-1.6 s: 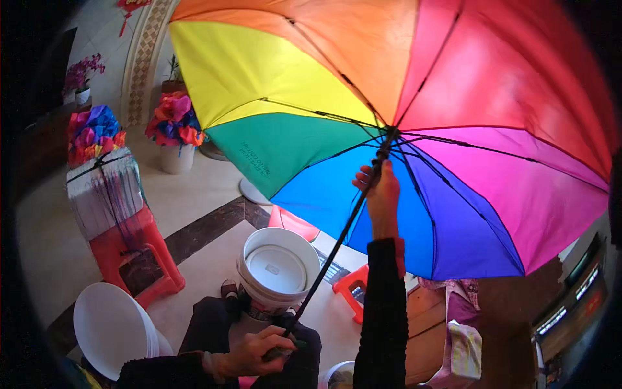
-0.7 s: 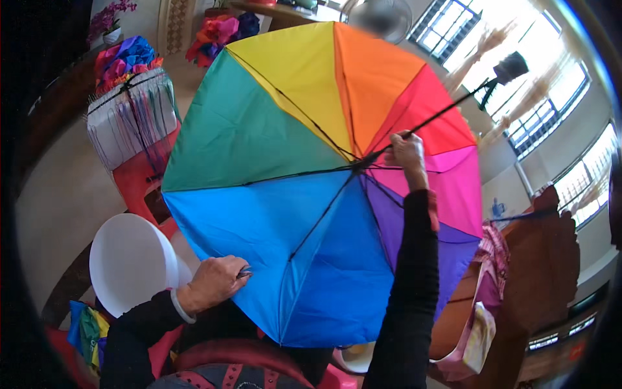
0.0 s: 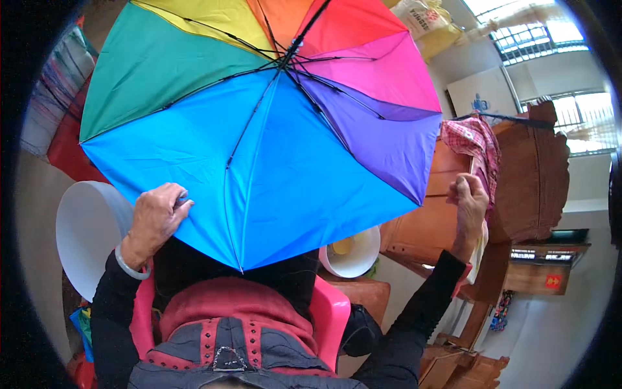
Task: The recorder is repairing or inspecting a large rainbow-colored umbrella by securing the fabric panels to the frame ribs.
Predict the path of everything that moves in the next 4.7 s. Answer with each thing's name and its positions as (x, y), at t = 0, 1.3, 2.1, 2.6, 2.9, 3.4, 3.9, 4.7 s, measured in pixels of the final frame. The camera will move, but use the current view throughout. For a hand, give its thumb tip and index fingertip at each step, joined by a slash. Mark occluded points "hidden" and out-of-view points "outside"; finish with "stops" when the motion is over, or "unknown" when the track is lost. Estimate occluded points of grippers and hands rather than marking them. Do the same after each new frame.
rainbow umbrella: (280, 66) (246, 151) (262, 141) (266, 79) (269, 70) (276, 59) (283, 65) (283, 66)
small dark blue thread snips: (182, 201) hidden hidden (183, 115) (202, 126) (234, 141) (251, 151) (248, 165)
left hand: (189, 205)/(182, 198) (209, 197)/(203, 184) (176, 176)/(180, 165) (181, 137)/(171, 135) (208, 150)/(196, 147) (231, 144)/(226, 146) (246, 152)/(245, 155) (243, 175)/(242, 173)
right hand: (463, 175)/(458, 175) (308, 196)/(310, 196) (440, 221)/(438, 217) (398, 185)/(396, 186) (378, 181)/(375, 183) (371, 181)/(370, 184) (376, 194)/(375, 197) (388, 162)/(388, 163)

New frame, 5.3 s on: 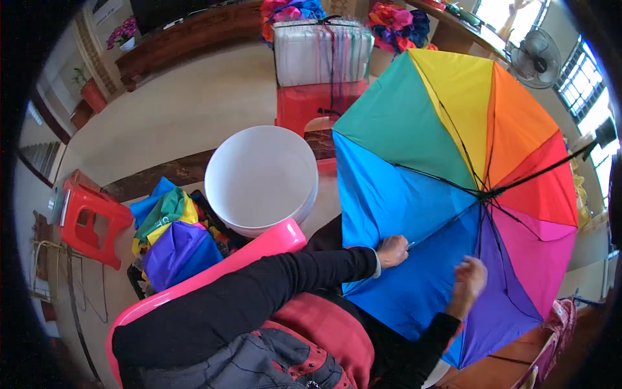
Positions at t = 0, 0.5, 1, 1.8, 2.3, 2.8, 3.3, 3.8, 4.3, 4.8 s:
rainbow umbrella: (483, 196) (482, 197) (483, 200) (482, 200) (481, 200) (478, 193) (472, 216) (466, 218) stops
small dark blue thread snips: (409, 245) (409, 244) (414, 245) (419, 246) (422, 247) (402, 246) (380, 245) (381, 239) stops
left hand: (404, 253)/(402, 252) (405, 254)/(404, 255) (406, 254)/(405, 256) (421, 249)/(421, 247) (414, 251)/(415, 250) (402, 258)/(397, 259) (404, 243)/(396, 247) (400, 239)/(396, 243) (401, 239)/(397, 244) (399, 232)/(394, 238)
right hand: (475, 260)/(473, 259) (470, 259)/(468, 258) (427, 259)/(426, 259) (442, 260)/(442, 259) (478, 264)/(479, 264) (435, 252)/(431, 254) (413, 251)/(413, 252) (403, 249)/(404, 249) (405, 247)/(405, 246) (404, 245)/(403, 242)

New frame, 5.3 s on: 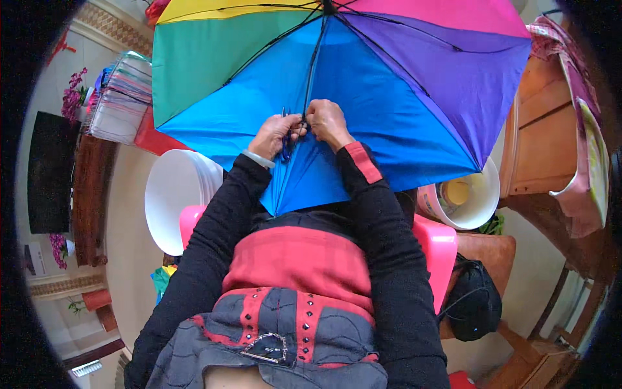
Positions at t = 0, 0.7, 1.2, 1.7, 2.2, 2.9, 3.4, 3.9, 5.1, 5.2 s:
rainbow umbrella: (328, 34) (322, 17) (326, 21) (325, 20) (325, 20) (324, 21) (322, 17) (322, 10) (320, 4) (313, 5)
small dark blue thread snips: (285, 134) (297, 121) (292, 136) (292, 137) (294, 139) (289, 139) (290, 133) (303, 130) (272, 94) (268, 90)
sewing needle with thread: hidden hidden (313, 118) (314, 120) (315, 123) (314, 120) (312, 118) (340, 97) hidden hidden
left hand: (299, 114)/(301, 121) (314, 119)/(312, 127) (304, 115)/(306, 125) (304, 117)/(304, 127) (297, 115)/(303, 123) (299, 115)/(303, 122) (303, 114)/(305, 122) (316, 116)/(317, 126) (295, 80)/(295, 78) (286, 77)/(288, 81)
right hand: (311, 115)/(309, 115) (342, 89)/(342, 93) (323, 113)/(325, 115) (318, 118)/(321, 119) (322, 119)/(325, 116) (321, 121)/(316, 116) (320, 115)/(320, 121) (346, 94)/(350, 97) (327, 8)/(325, 10) (318, 63)/(314, 62)

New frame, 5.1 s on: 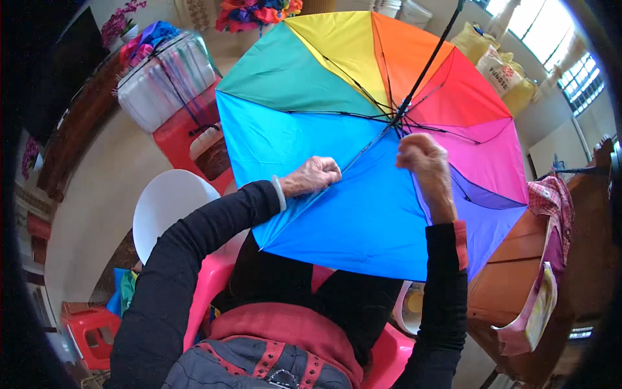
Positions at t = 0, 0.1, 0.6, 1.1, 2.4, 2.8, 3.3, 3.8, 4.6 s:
small dark blue thread snips: (313, 179) (312, 174) (315, 164) hidden (314, 154) hidden hidden hidden (297, 178)
sewing needle with thread: hidden hidden (326, 177) (374, 177) hidden hidden hidden hidden hidden
left hand: (338, 177)/(338, 174) (333, 173)/(332, 175) (326, 170)/(325, 173) (327, 181)/(319, 177) (328, 161)/(326, 165) (328, 169)/(325, 173) (331, 175)/(328, 173) (320, 174)/(319, 171) (322, 183)/(319, 183)
right hand: (406, 145)/(404, 145) (367, 179)/(364, 175) (330, 185)/(328, 182) (383, 174)/(386, 177) (327, 175)/(326, 173) (385, 148)/(379, 146) (395, 153)/(390, 147) (403, 160)/(399, 159) (340, 181)/(341, 182)

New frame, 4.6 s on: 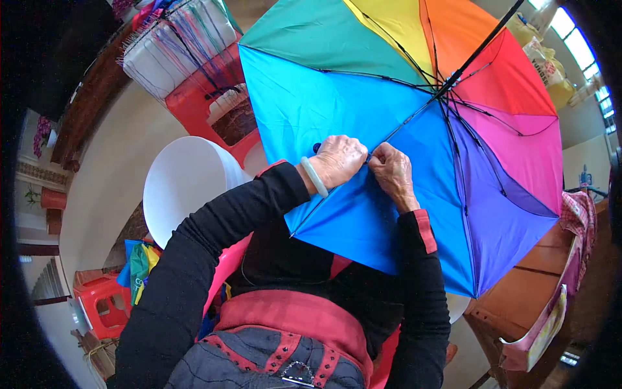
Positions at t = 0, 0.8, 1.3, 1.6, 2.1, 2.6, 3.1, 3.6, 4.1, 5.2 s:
rainbow umbrella: (438, 95) (433, 95) (436, 102) (434, 105) (438, 102) (435, 103) (434, 115) (428, 131) stops
small dark blue thread snips: (328, 150) (345, 165) (369, 149) (380, 166) (375, 155) (373, 181) (346, 187) (341, 181) (340, 182) (330, 192)
left hand: (356, 157)/(352, 157) (340, 169)/(335, 163) (358, 155)/(353, 150) (375, 172)/(364, 165) (365, 158)/(359, 157) (365, 188)/(359, 181) (357, 191)/(351, 199) (353, 187)/(349, 198) (355, 188)/(351, 197) (348, 181)/(346, 186)
right hand: (376, 158)/(377, 158) (520, 169)/(513, 164) (530, 255)/(529, 251) (520, 261)/(518, 258) (512, 264)/(509, 265) (530, 276)/(530, 275) (386, 183)/(384, 184) (370, 191)/(369, 190) (365, 192)/(365, 192) (363, 192)/(360, 191)

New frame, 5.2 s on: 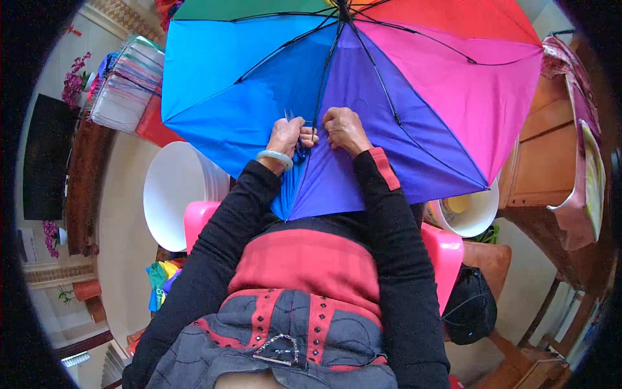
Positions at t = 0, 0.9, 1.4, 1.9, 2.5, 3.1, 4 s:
rainbow umbrella: (343, 35) (344, 28) stops
small dark blue thread snips: (294, 136) (297, 118) (297, 120) (296, 118) (297, 119) (290, 124) (295, 126)
sewing needle with thread: hidden hidden (328, 114) (320, 126) (322, 127) (324, 128) hidden
right hand: (325, 124)/(323, 124) (351, 93)/(349, 96) (336, 112)/(340, 110) (328, 125)/(332, 124) (326, 119)/(328, 117) (331, 130)/(335, 127) (327, 121)/(329, 121)

